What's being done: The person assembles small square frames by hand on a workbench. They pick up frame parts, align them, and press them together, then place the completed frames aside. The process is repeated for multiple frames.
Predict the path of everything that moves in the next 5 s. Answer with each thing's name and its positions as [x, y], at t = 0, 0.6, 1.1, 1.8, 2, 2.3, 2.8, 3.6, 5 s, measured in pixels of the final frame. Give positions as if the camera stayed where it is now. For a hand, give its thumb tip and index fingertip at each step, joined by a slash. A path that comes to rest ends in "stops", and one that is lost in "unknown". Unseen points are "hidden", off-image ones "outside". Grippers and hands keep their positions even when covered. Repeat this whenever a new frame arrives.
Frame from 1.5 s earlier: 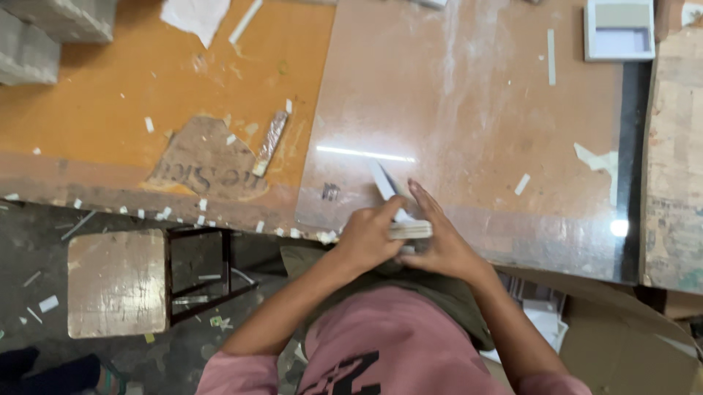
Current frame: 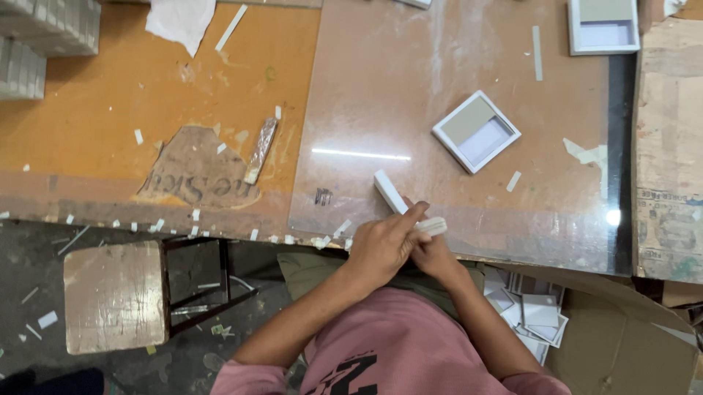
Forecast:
white square frame: [393, 197] [405, 202] [402, 200] [408, 199] [405, 199] [507, 284] hidden hidden hidden
white square frame with grey panel: [476, 132] [476, 132] [476, 132] [476, 132] [476, 132] [476, 132] [476, 139] [402, 189] [379, 204]
flat pale pressing stick: [424, 229] [367, 166] [373, 183] [381, 205] [366, 218] [340, 217] [344, 216] [408, 216] [378, 206]
left hand: [426, 238]/[422, 208] [383, 167]/[389, 155] [404, 242]/[412, 224] [410, 231]/[422, 222] [384, 242]/[398, 234] [347, 227]/[364, 217] [356, 221]/[361, 209] [390, 222]/[404, 209] [389, 223]/[389, 194]
right hand: [404, 234]/[405, 199] [411, 242]/[455, 183] [403, 247]/[450, 186] [404, 244]/[445, 189] [404, 245]/[436, 196] [502, 324]/[536, 268] [459, 177]/[466, 159] [410, 223]/[401, 212] [375, 244]/[382, 199]

